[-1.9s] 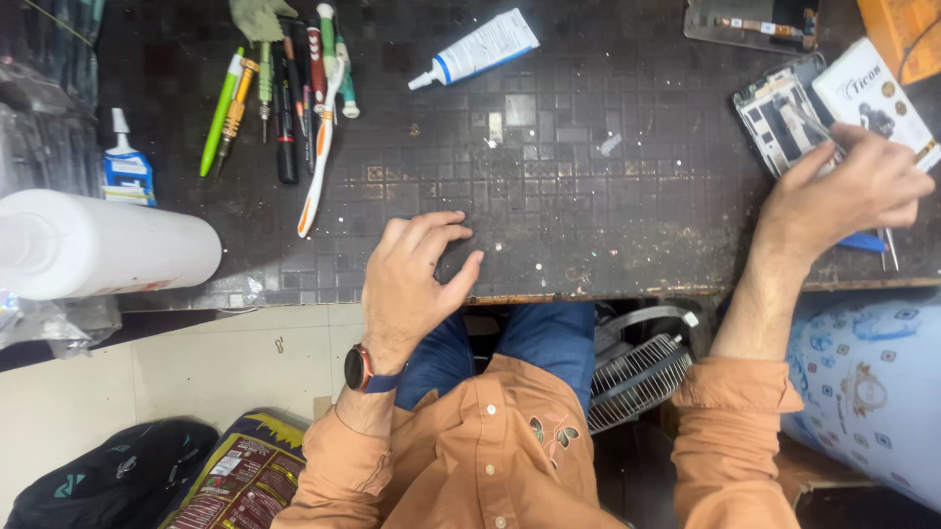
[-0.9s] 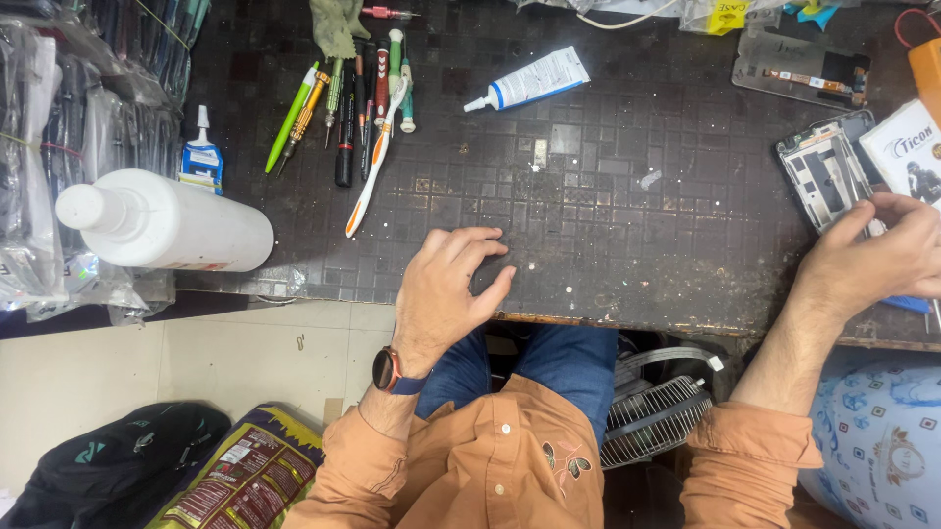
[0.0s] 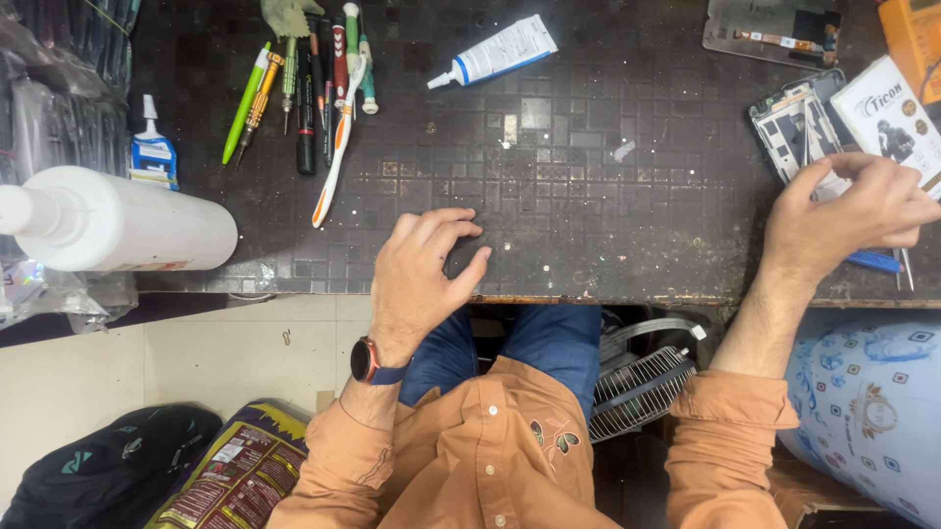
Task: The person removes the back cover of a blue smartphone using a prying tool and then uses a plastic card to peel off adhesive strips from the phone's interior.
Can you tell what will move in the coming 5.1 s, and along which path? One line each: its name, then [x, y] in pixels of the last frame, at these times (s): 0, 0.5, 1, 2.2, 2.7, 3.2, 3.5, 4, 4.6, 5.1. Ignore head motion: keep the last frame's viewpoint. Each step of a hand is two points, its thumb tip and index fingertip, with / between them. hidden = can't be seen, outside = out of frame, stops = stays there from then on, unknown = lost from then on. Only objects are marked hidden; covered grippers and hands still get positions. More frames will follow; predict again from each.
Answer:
white and blue glue tube: [500, 51] [500, 51] [496, 49] [198, 51] [194, 69] [190, 87] stops
left hand: [482, 252]/[473, 231] [503, 129]/[490, 69] [485, 82]/[474, 32] [216, 75]/[196, 56] [273, 77]/[198, 30] [543, 204]/[536, 180] [548, 233]/[543, 212] [548, 235]/[544, 209] outside outside
right hand: [826, 181]/[832, 172] [823, 192]/[834, 180] [815, 195]/[824, 183] [801, 192]/[805, 183] [793, 192]/[797, 183] [792, 188]/[798, 179] [793, 182]/[797, 173] [577, 212]/[583, 210] [556, 222]/[558, 218] [552, 217]/[554, 213]

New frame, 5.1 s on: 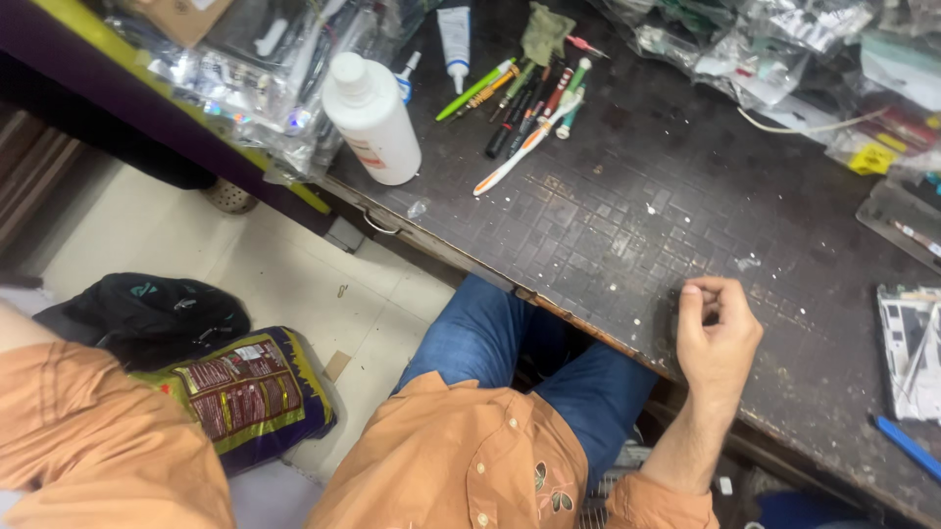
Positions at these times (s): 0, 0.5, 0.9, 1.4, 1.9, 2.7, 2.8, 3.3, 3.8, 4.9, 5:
blue smartphone with cracked back: hidden hidden [85, 99] [466, 141] [647, 254] [658, 279] [655, 274] [622, 247] [628, 258] [639, 271] [637, 270]
blue utility knife: [910, 448] [910, 448] [910, 448] [910, 448] [910, 448] [910, 448] [910, 448] [910, 448] [887, 471] [823, 368] [838, 384]
left hand: [51, 98]/[28, 83] [35, 70]/[31, 57] [49, 98]/[64, 86] [441, 136]/[458, 96] [612, 258]/[646, 239] [625, 245]/[676, 264] [626, 242]/[675, 252] [593, 215]/[646, 234] [604, 222]/[655, 239] [637, 261]/[674, 263] [633, 252]/[671, 259]
right hand: [692, 286]/[694, 284] [693, 286]/[695, 283] [693, 289]/[694, 286] [706, 290]/[706, 288] [704, 286]/[706, 284] [708, 299]/[712, 298] [707, 300]/[711, 299] [900, 446]/[936, 433] [892, 488]/[889, 488] [827, 378]/[843, 390] [849, 385]/[852, 394]

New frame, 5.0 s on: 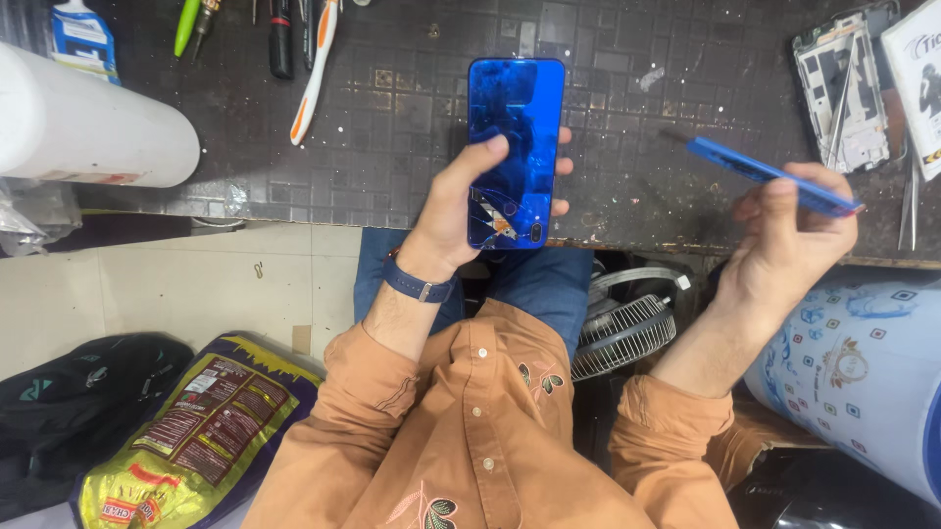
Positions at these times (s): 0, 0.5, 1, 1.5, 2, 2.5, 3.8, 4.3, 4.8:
blue smartphone with cracked back: [515, 153] [511, 158] [517, 161] [515, 162] [520, 166] [522, 192] stops
blue utility knife: [767, 175] [745, 162] [742, 144] [751, 147] [772, 160] [753, 170] [695, 207] [689, 210] [689, 213]
left hand: [498, 136]/[550, 115] [449, 104]/[544, 106] [456, 107]/[550, 110] [455, 107]/[549, 109] [461, 113]/[556, 119] [467, 123]/[562, 135] [464, 124]/[572, 153] [462, 124]/[569, 157] [469, 124]/[561, 167]
right hand: [780, 173]/[784, 177] [774, 148]/[763, 136] [718, 140]/[749, 128] [680, 148]/[760, 123] [706, 137]/[728, 134] [632, 148]/[673, 132] [611, 147]/[632, 146] [606, 151]/[624, 149] [602, 140]/[615, 135]

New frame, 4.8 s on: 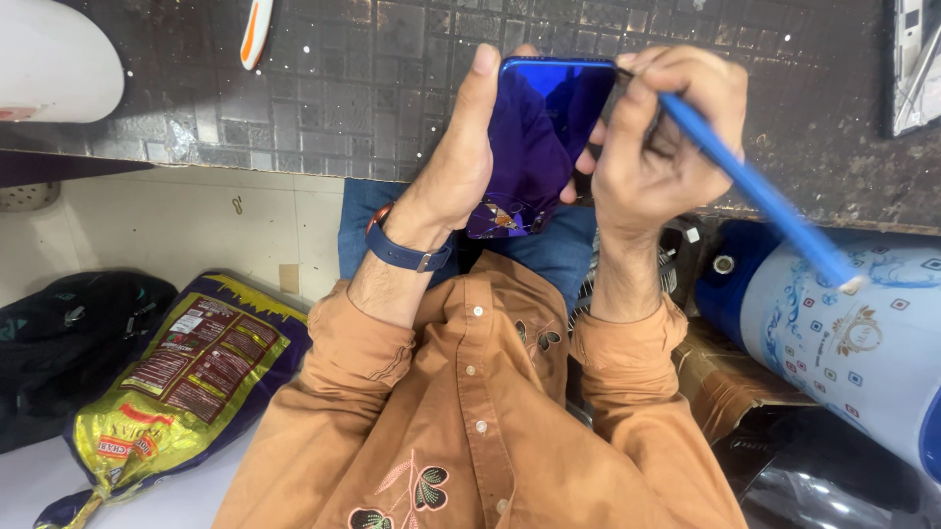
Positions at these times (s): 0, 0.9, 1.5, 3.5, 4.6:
blue utility knife: [743, 179] [743, 107] [727, 106] hidden hidden
left hand: [474, 49]/[584, 110] [492, 49]/[592, 130] [495, 55]/[580, 148] [494, 41]/[589, 112] [490, 33]/[593, 115]
right hand: [641, 78]/[660, 71] [581, 80]/[611, 70] [559, 61]/[582, 60] unknown

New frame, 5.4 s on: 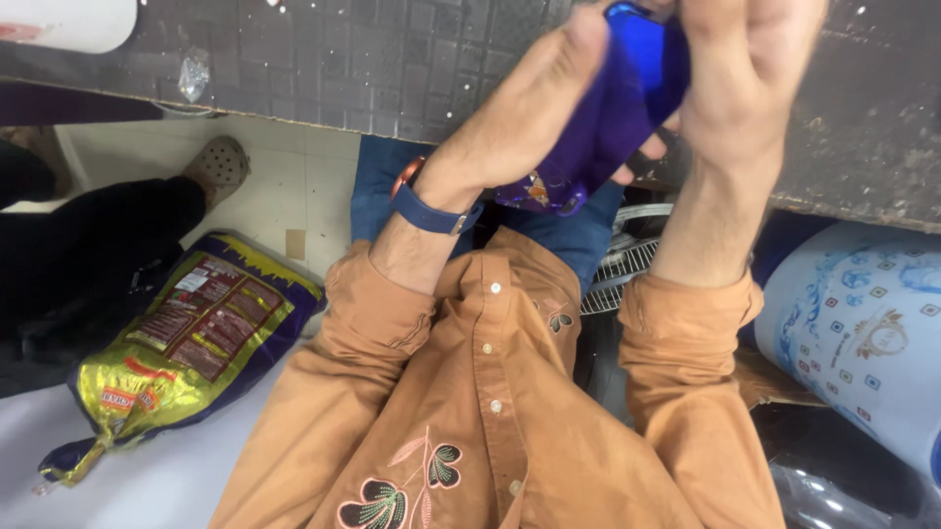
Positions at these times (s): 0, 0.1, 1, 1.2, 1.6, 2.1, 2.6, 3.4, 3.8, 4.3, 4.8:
blue smartphone with cracked back: [610, 110] [645, 87] [700, 94] [694, 103] [698, 102] [702, 106] [708, 103] [689, 88] [679, 80] [667, 74] [662, 55]
blue utility knife: hidden hidden [890, 85] [881, 81] [896, 32] [892, 49] [899, 68] [918, 112] [893, 158] [887, 117] [892, 102]
left hand: [599, 50]/[676, 35] [652, 151]/[689, 4] [731, 140]/[699, 40] [718, 138]/[699, 50] [699, 105]/outside [712, 77]/outside [700, 101]/[748, 13] unknown
right hand: outside/[671, 5] [770, 9]/[726, 3] [771, 81]/[768, 37] [760, 71]/[752, 44] [786, 58]/[788, 16] [779, 71]/[811, 11] [806, 98]/[786, 55] [846, 136]/[857, 56] [779, 169]/[747, 93] [794, 129]/[760, 82] [806, 144]/[801, 69]

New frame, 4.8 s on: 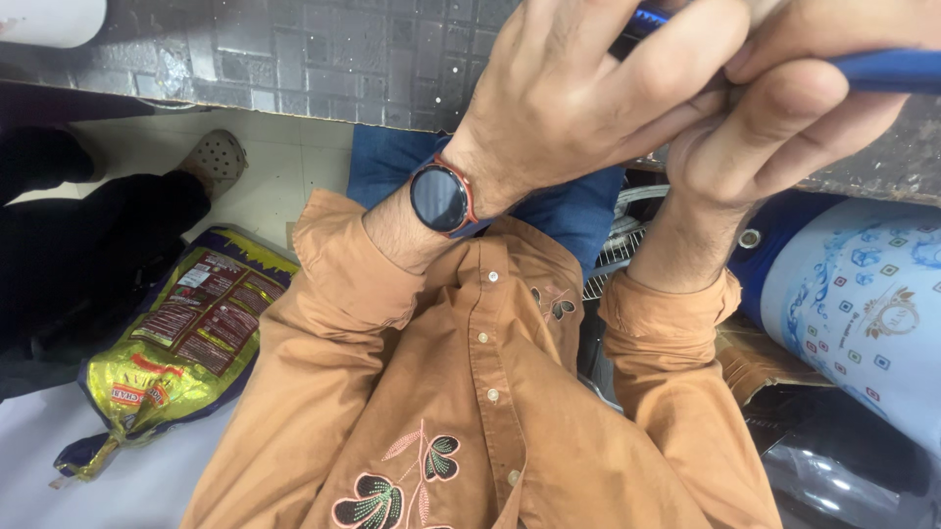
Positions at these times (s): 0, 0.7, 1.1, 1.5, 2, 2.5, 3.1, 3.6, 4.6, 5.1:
blue smartphone with cracked back: [647, 32] [683, 57] [684, 58] [687, 55] [684, 59] [682, 53] [683, 50] stops
blue utility knife: [885, 71] [891, 66] [895, 72] [891, 91] [904, 108] [936, 102] outside [933, 94] outside outside
left hand: [683, 88]/[726, 10] [688, 88]/outside [701, 88]/outside [699, 90]/outside [712, 86]/outside [719, 79]/outside [737, 68]/[713, 5] [726, 62]/outside [703, 57]/outside [685, 64]/outside
right hand: [796, 118]/[791, 41] [824, 110]/[794, 49] [840, 115]/[774, 67] [828, 111]/[776, 62] [820, 108]/[790, 69] [815, 100]/[769, 66] [809, 93]/[761, 63] [790, 76]/[752, 55] [789, 17]/[841, 0] [707, 64]/[738, 73]

